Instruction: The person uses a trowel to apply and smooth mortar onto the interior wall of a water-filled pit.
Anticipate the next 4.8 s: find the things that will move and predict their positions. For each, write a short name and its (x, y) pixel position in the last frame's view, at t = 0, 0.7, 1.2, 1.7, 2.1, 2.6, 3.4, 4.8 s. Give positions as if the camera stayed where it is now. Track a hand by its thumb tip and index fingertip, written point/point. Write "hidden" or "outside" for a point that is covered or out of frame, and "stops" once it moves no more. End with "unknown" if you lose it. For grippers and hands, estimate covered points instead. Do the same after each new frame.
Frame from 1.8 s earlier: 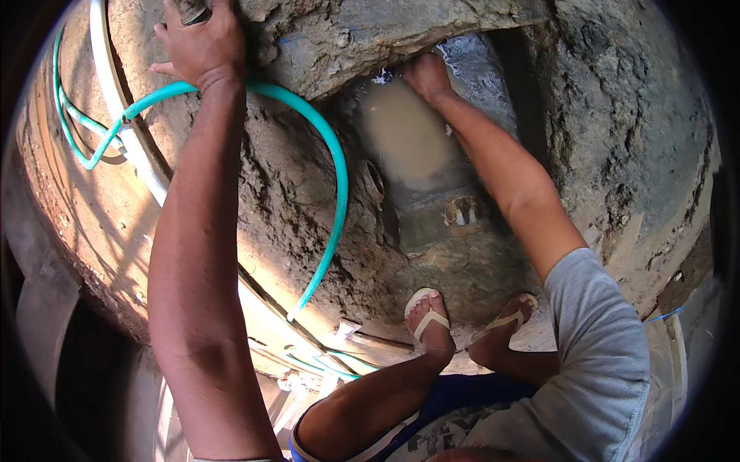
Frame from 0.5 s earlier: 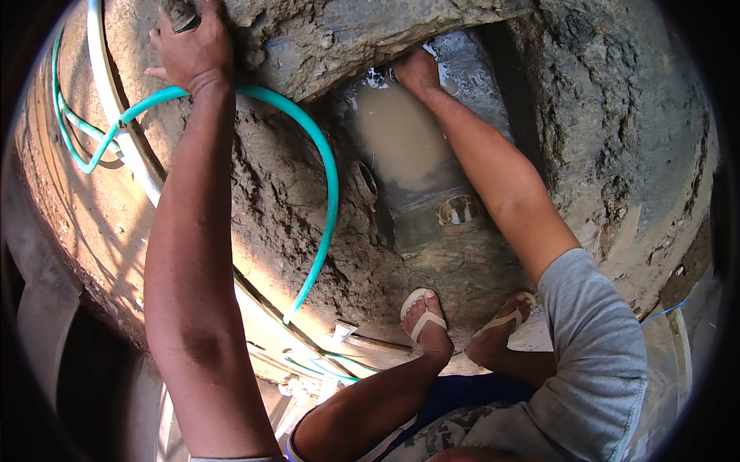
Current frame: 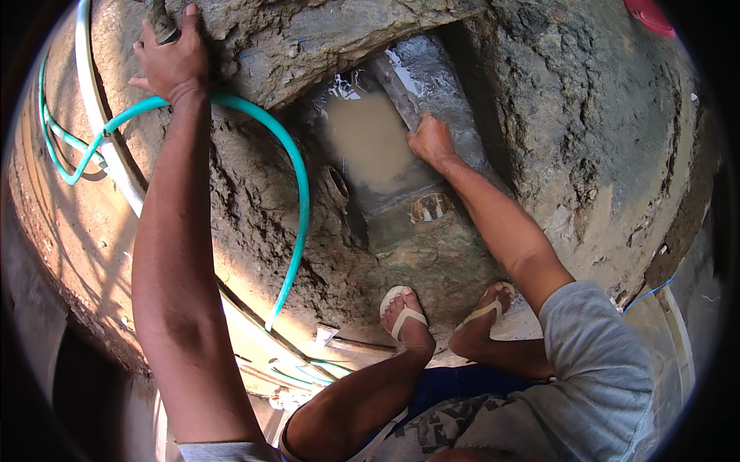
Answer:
long wooden stick: (399, 95) (369, 71) (396, 99) (397, 102) (371, 69) (382, 87) (379, 68) (374, 82)
metal mason's trowel: (160, 15) (166, 30) (166, 20) (169, 18) (167, 16) (166, 18) (166, 21) outside
left hand: (196, 7)/(158, 14) (201, 9)/(162, 13) (201, 9)/(163, 15) (204, 5)/(168, 11) (203, 4)/(168, 6) (198, 8)/(162, 10) (203, 7)/(168, 8) (199, 2)/(143, 18)
right hand: (414, 132)/(423, 123) (358, 79)/(371, 71) (407, 133)/(418, 121) (406, 146)/(417, 133) (356, 66)/(363, 53) (381, 104)/(392, 98) (370, 78)/(382, 73) (369, 97)/(386, 83)

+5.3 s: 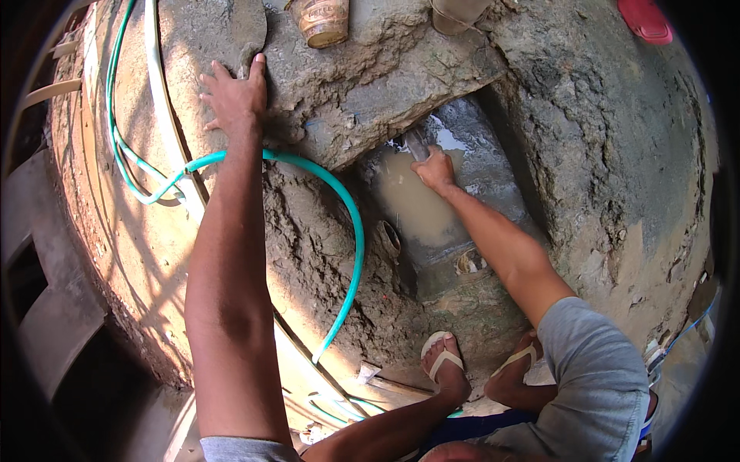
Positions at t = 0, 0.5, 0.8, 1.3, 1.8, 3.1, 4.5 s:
long wooden stick: (417, 147) (414, 138) (412, 146) (409, 140) (424, 160) (427, 144) (452, 190)
metal mason's trowel: (249, 29) (241, 37) (234, 44) (242, 35) hidden (237, 53) hidden
left hand: (262, 58)/(211, 65) (258, 60)/(211, 67) (251, 68)/(204, 76) (259, 61)/(211, 70) unknown
right hand: (416, 164)/(426, 153) (405, 129)/(404, 115) (408, 159)/(414, 150) (401, 125)/(409, 113) (418, 181)/(429, 176) (427, 160)/(444, 143) (457, 227)/(472, 189)

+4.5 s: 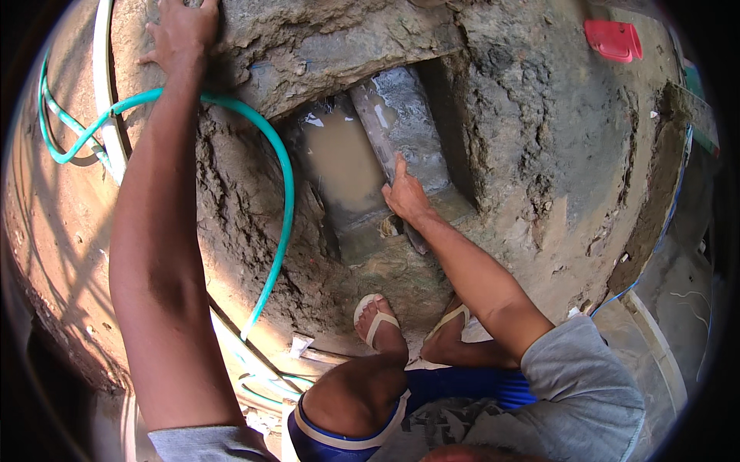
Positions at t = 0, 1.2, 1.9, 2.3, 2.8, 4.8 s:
long wooden stick: (384, 154) (414, 187) (365, 108) (366, 116) (353, 100) (361, 115)
right hand: (387, 190)/(404, 155) (433, 255)/(442, 239) (358, 120)/(367, 104) (363, 137)/(373, 125) (345, 99)/(348, 88) (358, 132)/(369, 120)

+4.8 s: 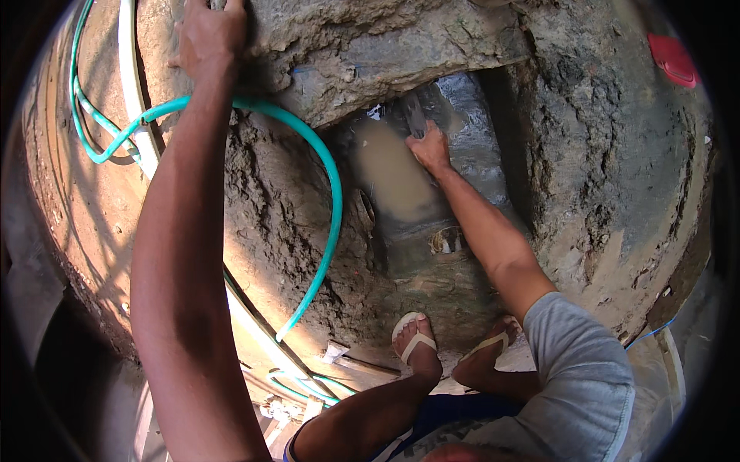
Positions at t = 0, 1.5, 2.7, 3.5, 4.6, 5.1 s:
long wooden stick: (416, 120) (431, 138) (425, 112) (413, 126) hidden (421, 123)
metal mason's trowel: (217, 3) outside outside hidden outside outside
right hand: (413, 139)/(425, 126) (435, 176)/(447, 158) (409, 112)/(419, 119) (403, 135)/(408, 134) (384, 88)/(394, 67) (414, 136)/(422, 129)

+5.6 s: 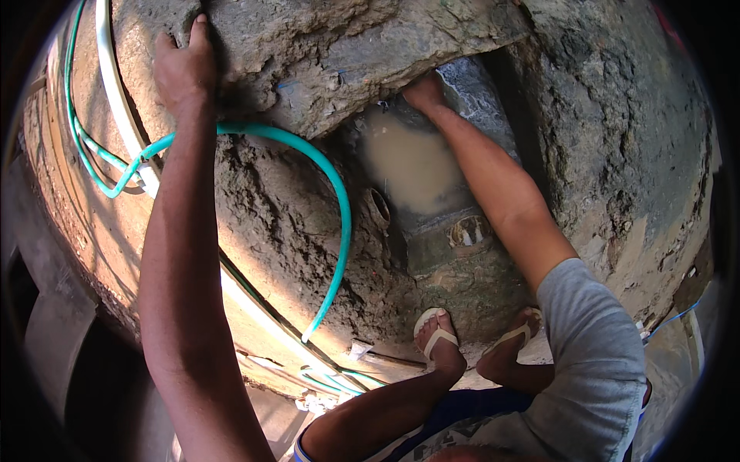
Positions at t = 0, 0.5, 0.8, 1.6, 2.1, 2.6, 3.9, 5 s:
long wooden stick: (418, 118) (419, 120) (419, 117) (416, 109) hidden hidden hidden (431, 137)
metal mason's trowel: (183, 16) (176, 23) (181, 21) (168, 29) (172, 16) (173, 18) (173, 19) (180, 30)
left hand: (205, 16)/(164, 35) (195, 29)/(162, 48) (203, 18)/(162, 36) (188, 33)/(154, 49) (194, 27)/(161, 44) (196, 28)/(162, 46) (196, 25)/(157, 42) (198, 23)/(168, 46)
right hand: (392, 78)/(405, 67) (416, 134)/(425, 124) (400, 85)/(408, 74) (383, 103)/(393, 107) (387, 85)/(394, 71) (377, 84)/(385, 66) (375, 80)/(382, 59) (438, 186)/(456, 165)

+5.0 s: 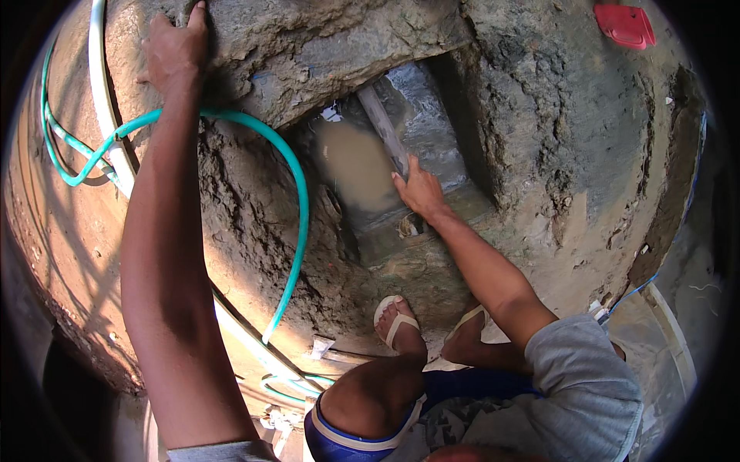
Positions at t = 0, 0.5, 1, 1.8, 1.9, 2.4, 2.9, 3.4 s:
long wooden stick: (387, 134) (399, 142) (399, 149) (423, 176) (427, 184) (427, 181) (423, 179) (553, 222)
metal mason's trowel: (180, 8) (181, 9) (177, 10) (172, 12) (171, 12) (167, 13) (324, 240) (350, 205)
left hand: (200, 4)/(163, 23) (203, 1)/(162, 14) (199, 4)/(158, 16) outside/(157, 15) (204, 0)/(160, 17) (201, 47)/(181, 70) (339, 273)/(330, 272) (359, 247)/(346, 242)
right hand: (394, 178)/(410, 160) (417, 197)/(434, 187) (424, 213)/(440, 200) (460, 271)/(473, 257) (461, 276)/(474, 264) (457, 257)/(469, 243) (451, 237)/(458, 234) (567, 314)/(577, 299)

